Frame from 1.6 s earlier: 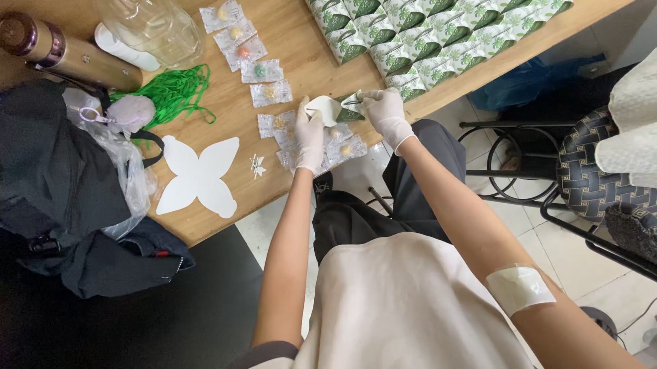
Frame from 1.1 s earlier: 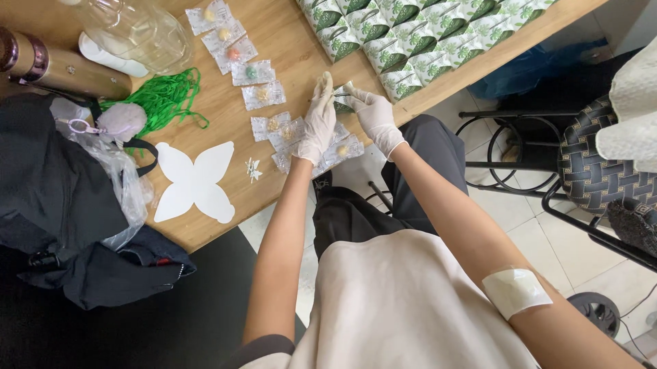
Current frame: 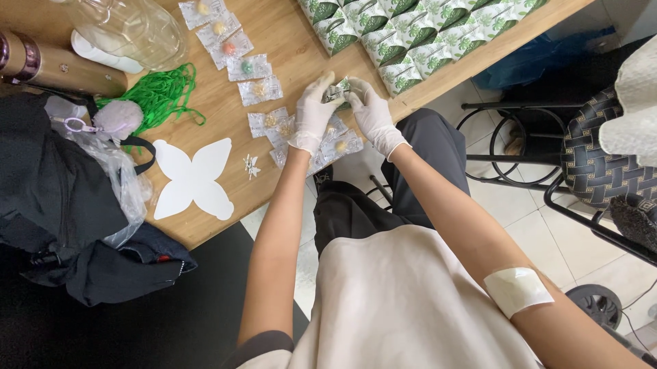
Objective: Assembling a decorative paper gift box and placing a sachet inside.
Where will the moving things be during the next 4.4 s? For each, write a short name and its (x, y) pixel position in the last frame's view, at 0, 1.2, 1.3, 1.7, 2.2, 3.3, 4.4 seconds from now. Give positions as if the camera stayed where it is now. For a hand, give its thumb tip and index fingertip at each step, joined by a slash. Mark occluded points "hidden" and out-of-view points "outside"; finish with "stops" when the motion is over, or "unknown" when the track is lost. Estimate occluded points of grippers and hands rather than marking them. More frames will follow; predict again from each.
green leaf-patterned gift box: (337, 93) (342, 92) (342, 94) (336, 92) (340, 94) (341, 93) (350, 72)
left hand: (342, 99)/(331, 71) (333, 95)/(336, 91) (334, 96)/(334, 94) (331, 92)/(333, 91) (329, 97)/(334, 91) (331, 94)/(337, 89) (343, 70)/(342, 67)
right hand: (350, 94)/(350, 79) (349, 100)/(348, 85) (348, 98)/(348, 89) (339, 88)/(345, 87) (350, 88)/(351, 83) (346, 89)/(355, 96) (422, 166)/(414, 173)

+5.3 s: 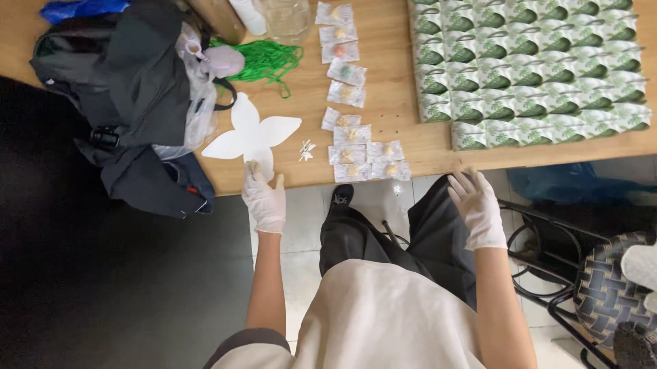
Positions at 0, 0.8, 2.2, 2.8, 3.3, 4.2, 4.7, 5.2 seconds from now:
white four-petal paper box template: (251, 138) (255, 149) (486, 106) (511, 115) (519, 126) (572, 152) (495, 165) (456, 189)
left hand: (280, 176)/(253, 161) (269, 194)/(270, 177) (509, 320)/(525, 249) (506, 219)/(473, 162) (497, 124)/(487, 63) (524, 144)/(540, 100) (468, 166)/(467, 140) (447, 166)/(449, 142)
right hand: (478, 172)/(466, 167) (465, 187)/(452, 180) (528, 119)/(529, 99) (555, 138)/(561, 102) (540, 148)/(554, 121) (611, 192)/outside outside (482, 199)/(484, 168)

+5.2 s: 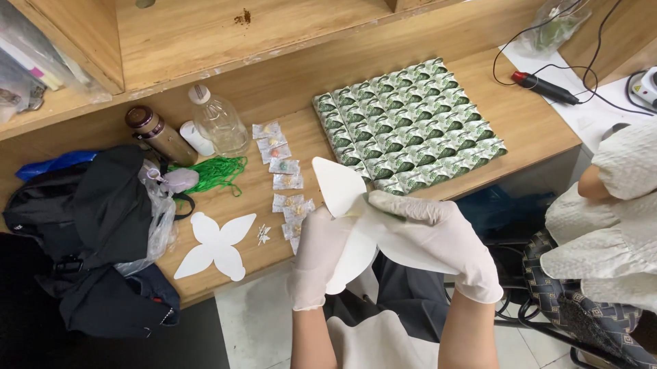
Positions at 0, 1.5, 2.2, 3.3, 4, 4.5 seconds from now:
white four-petal paper box template: (368, 223) (347, 233) (348, 236) (334, 249) (329, 275) (331, 274)
left hand: (357, 209)/(356, 194) (354, 202)/(357, 180) (356, 209)/(359, 198) (340, 223)/(342, 202) (328, 244)/(327, 227) (328, 245)/(323, 238)
right hand: (385, 225)/(382, 204) (364, 196)/(383, 151) (361, 204)/(352, 184) (356, 211)/(350, 201) (335, 231)/(334, 229) (332, 236)/(329, 227)

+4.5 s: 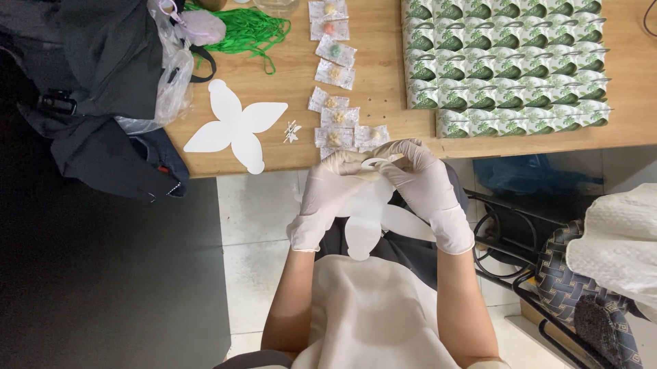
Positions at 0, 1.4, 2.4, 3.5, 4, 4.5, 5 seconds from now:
white four-petal paper box template: (368, 210) (385, 111) (447, 172) (416, 214) (432, 202) (429, 177) (415, 166)
left hand: (373, 176)/(369, 164) (342, 141)/(343, 116) (449, 146)/(463, 111) (399, 165)/(410, 155) (292, 118)/(289, 122) (299, 125)/(290, 119) (408, 173)/(406, 145)
right hand: (384, 167)/(383, 155) (477, 130)/(483, 111) (460, 135)/(464, 126) (422, 176)/(427, 147) (466, 152)/(471, 144) (486, 135)/(485, 132) (497, 124)/(490, 117)

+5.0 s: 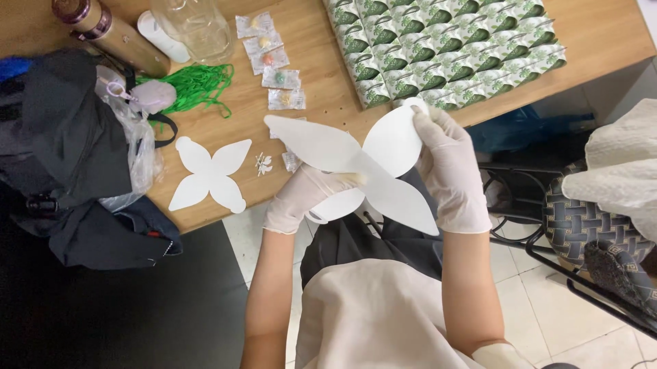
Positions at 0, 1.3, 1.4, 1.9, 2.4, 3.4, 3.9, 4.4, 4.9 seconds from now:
white four-petal paper box template: (365, 172) (386, 177) (386, 180) (353, 218) (364, 176) (376, 114) (383, 117) (381, 138) (392, 158)
left hand: (361, 181)/(355, 154) (396, 156)/(385, 163) (396, 156)/(382, 165) (390, 159)/(383, 169) (351, 112)/(348, 68) (309, 121)/(287, 83) (291, 116)/(298, 93) (288, 127)/(313, 123) (298, 125)/(332, 129)
right hand: (425, 114)/(419, 109) (427, 130)/(391, 132) (427, 129)/(393, 128) (410, 156)/(384, 137) (506, 117)/(427, 92) (436, 119)/(456, 75) (471, 106)/(488, 72) (461, 110)/(436, 105) (420, 118)/(402, 106)

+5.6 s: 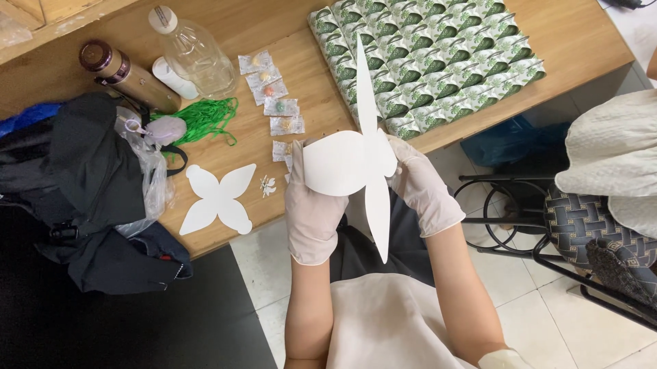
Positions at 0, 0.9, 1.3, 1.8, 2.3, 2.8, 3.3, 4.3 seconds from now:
white four-petal paper box template: (374, 166) (366, 181) (356, 186) (361, 186) (359, 197) (368, 210) (364, 205) (361, 208)
left hand: (296, 151)/(319, 145) (331, 145)/(326, 116) (306, 133)/(292, 101) (312, 145)/(306, 112) (333, 160)/(333, 130) (322, 166)/(322, 144) (326, 160)/(323, 134) (328, 151)/(323, 133)
right hand: (394, 141)/(378, 137) (429, 128)/(422, 118) (424, 135)/(419, 124) (420, 136)/(425, 111) (354, 179)/(358, 150) (363, 179)/(363, 158) stops

